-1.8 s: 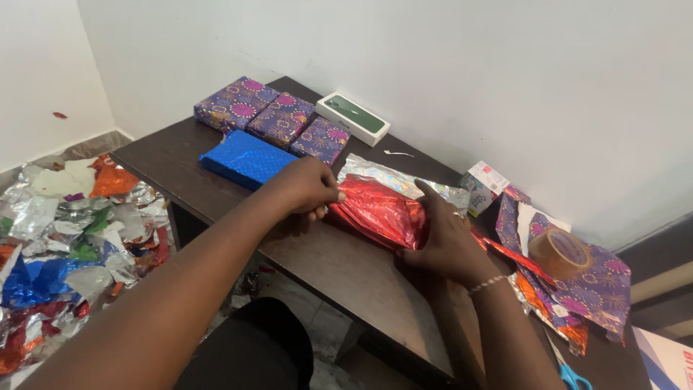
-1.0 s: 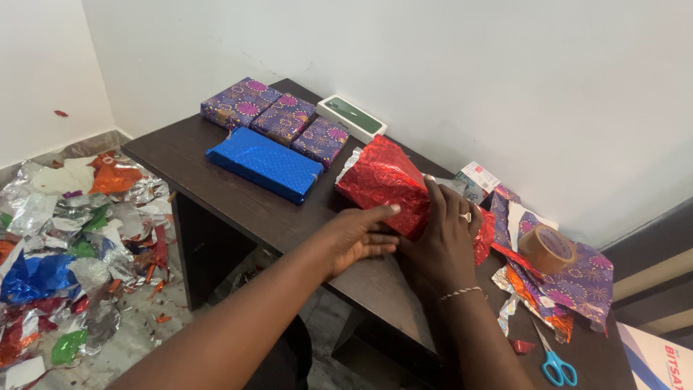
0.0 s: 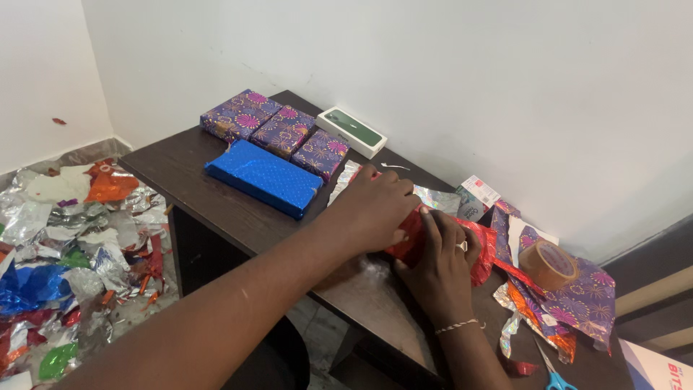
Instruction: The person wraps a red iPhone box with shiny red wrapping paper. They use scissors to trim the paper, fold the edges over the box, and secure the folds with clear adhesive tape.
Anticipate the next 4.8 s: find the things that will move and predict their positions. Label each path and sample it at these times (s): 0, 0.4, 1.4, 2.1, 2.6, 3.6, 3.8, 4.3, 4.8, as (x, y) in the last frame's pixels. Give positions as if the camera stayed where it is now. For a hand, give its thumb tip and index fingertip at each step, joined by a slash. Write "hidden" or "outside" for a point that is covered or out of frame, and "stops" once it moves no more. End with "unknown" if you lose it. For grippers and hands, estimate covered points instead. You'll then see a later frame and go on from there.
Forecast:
shiny red wrapping paper with silver backing: (409, 222) (408, 223) (420, 170) (390, 213) (397, 215) (398, 210) (399, 211) (396, 218) (397, 218)
left hand: (398, 236)/(409, 205) (393, 226)/(399, 205) (421, 262)/(419, 213) (370, 170)/(372, 172) (403, 269)/(394, 232) (394, 264)/(392, 227) stops
right hand: (398, 264)/(426, 210) (399, 266)/(415, 216) (481, 174)/(483, 160) (424, 278)/(420, 257) (407, 296)/(422, 267) (417, 213)/(418, 205) (434, 188)/(446, 166) (531, 195)/(552, 180) (534, 272)/(552, 258)

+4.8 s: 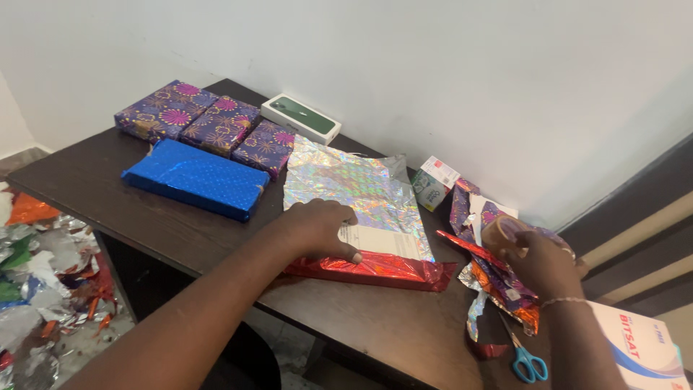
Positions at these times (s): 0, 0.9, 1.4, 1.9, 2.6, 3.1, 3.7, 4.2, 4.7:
white phone box with printed label: (370, 242) (386, 241) stops
roll of brown tape: (506, 235) (493, 174) (457, 191) (456, 191) (440, 183) (458, 194) (457, 193) (456, 195) (444, 183)
left hand: (355, 264)/(350, 224) (475, 279)/(480, 266) (453, 208)/(458, 183) (452, 204)/(448, 206) (414, 154)/(430, 180) (451, 201)/(454, 203) (451, 204)/(450, 196) (449, 205)/(449, 193) (423, 166)/(434, 179)
right hand: (499, 253)/(514, 236) (525, 196)/(513, 187) (493, 197)/(473, 203) (490, 207)/(477, 202) (441, 232)/(449, 213) (497, 205)/(469, 205) (489, 208)/(468, 198) (486, 215)/(471, 197) (454, 222)/(457, 204)

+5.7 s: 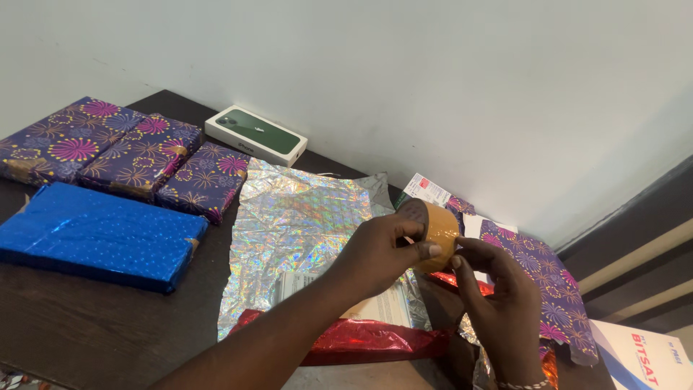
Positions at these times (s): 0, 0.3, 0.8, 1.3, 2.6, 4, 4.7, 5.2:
roll of brown tape: (429, 235) (430, 236) (427, 236) (428, 246) (413, 244) (426, 246) (411, 238) (413, 238)
small strip of brown tape: hidden hidden hidden hidden hidden (452, 262) (412, 264) (395, 277)
left hand: (439, 251)/(426, 247) (441, 264)/(424, 256) (443, 265)/(424, 254) (436, 246)/(414, 254) (423, 225)/(403, 247) (429, 260)/(425, 232) (421, 240)/(411, 232) (411, 218)/(401, 213)
right hand: (457, 264)/(462, 246) (453, 272)/(464, 258) (453, 271)/(461, 264) (456, 275)/(480, 254) (428, 274)/(441, 243) (479, 254)/(485, 234) (411, 327)/(418, 260) (400, 314)/(400, 272)

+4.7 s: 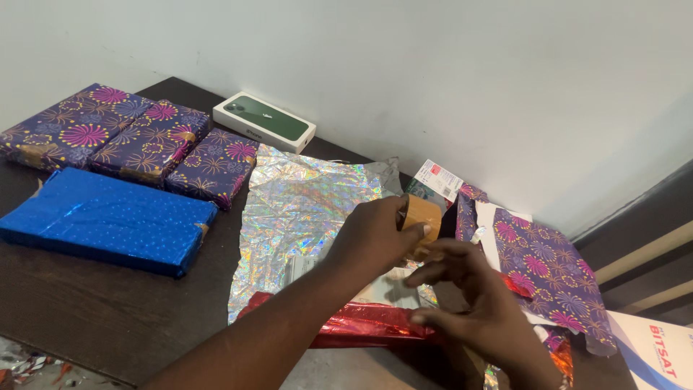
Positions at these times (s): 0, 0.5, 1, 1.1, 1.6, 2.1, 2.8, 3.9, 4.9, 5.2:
shiny red wrapping paper with silver backing: (319, 238) (319, 238) (328, 225) (325, 226) (306, 231) (304, 226) (298, 226) (319, 250) stops
white phone box with printed label: (365, 290) (365, 290) (371, 285) (370, 285) (362, 288) (360, 283) (358, 282) (346, 282) stops
roll of brown tape: (418, 225) (421, 225) (410, 223) (410, 223) (410, 223) (410, 223) (410, 223) (412, 221) (411, 216) (410, 210)
small strip of brown tape: (420, 251) (403, 264) (407, 270) (406, 264) (374, 322) (369, 308) (377, 304) (379, 296) stops
left hand: (429, 227)/(419, 219) (420, 205)/(408, 199) (367, 319)/(363, 263) (364, 320)/(365, 265) (363, 323)/(364, 269) (364, 315)/(360, 267) (362, 317)/(357, 267) (343, 232)/(331, 234) (396, 244)/(408, 175) (406, 241)/(408, 164)
right hand: (418, 314)/(425, 248) (408, 302)/(407, 259) (417, 281)/(415, 277) (423, 277)/(418, 274) (386, 323)/(405, 318) (378, 310)/(390, 310) (389, 292)/(406, 290) (403, 242)/(466, 206) (397, 257)/(428, 203) (399, 255)/(430, 213)

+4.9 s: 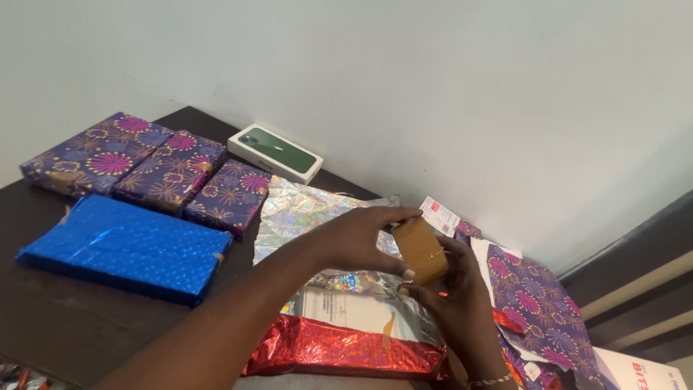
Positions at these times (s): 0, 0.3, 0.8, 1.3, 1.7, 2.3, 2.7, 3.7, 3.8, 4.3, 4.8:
roll of brown tape: (418, 251) (418, 246) (419, 250) (424, 248) (425, 248) (422, 249) (410, 233) (400, 247) stops
left hand: (405, 278)/(416, 212) (415, 276)/(417, 203) (410, 291)/(430, 214) (413, 290)/(435, 215) (415, 290)/(437, 213) (415, 291)/(438, 214) (408, 273)/(420, 197) (406, 271)/(407, 211) (404, 276)/(405, 216) (411, 268)/(408, 218) (410, 291)/(413, 208)
right hand: (404, 289)/(434, 240) (406, 287)/(435, 248) (430, 275)/(418, 261) (445, 266)/(430, 237) (422, 278)/(425, 266) (437, 272)/(427, 244) (434, 266)/(448, 246) (421, 273)/(428, 245) (429, 267)/(428, 249) (420, 273)/(433, 256) (425, 267)/(428, 261)

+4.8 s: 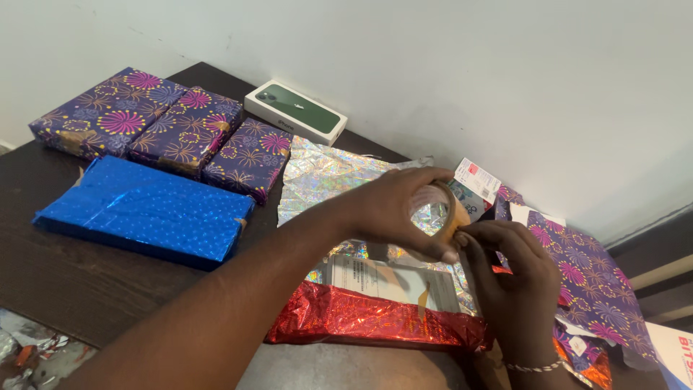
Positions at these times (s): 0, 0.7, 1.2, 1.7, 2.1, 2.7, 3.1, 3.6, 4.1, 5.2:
roll of brown tape: (436, 219) (420, 235) (426, 220) (422, 227) (421, 226) (424, 225) (407, 234) (405, 231) (405, 237) (375, 229)
blue-handled scissors: hidden hidden hidden hidden hidden hidden outside outside outside (554, 327)
left hand: (448, 264)/(450, 174) (437, 256)/(455, 206) (447, 244)/(446, 174) (438, 257)/(453, 183) (442, 256)/(447, 181) (440, 237)/(461, 190) (439, 226)/(437, 214) (440, 212)/(433, 205) (436, 235)/(432, 217) (409, 225)/(417, 206)
right hand: (464, 239)/(468, 232) (465, 236)/(458, 231) (455, 236)/(472, 217) (457, 240)/(458, 232) (455, 237)/(464, 235) (510, 232)/(511, 224) (577, 318)/(583, 311) (591, 372)/(588, 361) outside (579, 355)/(567, 341)

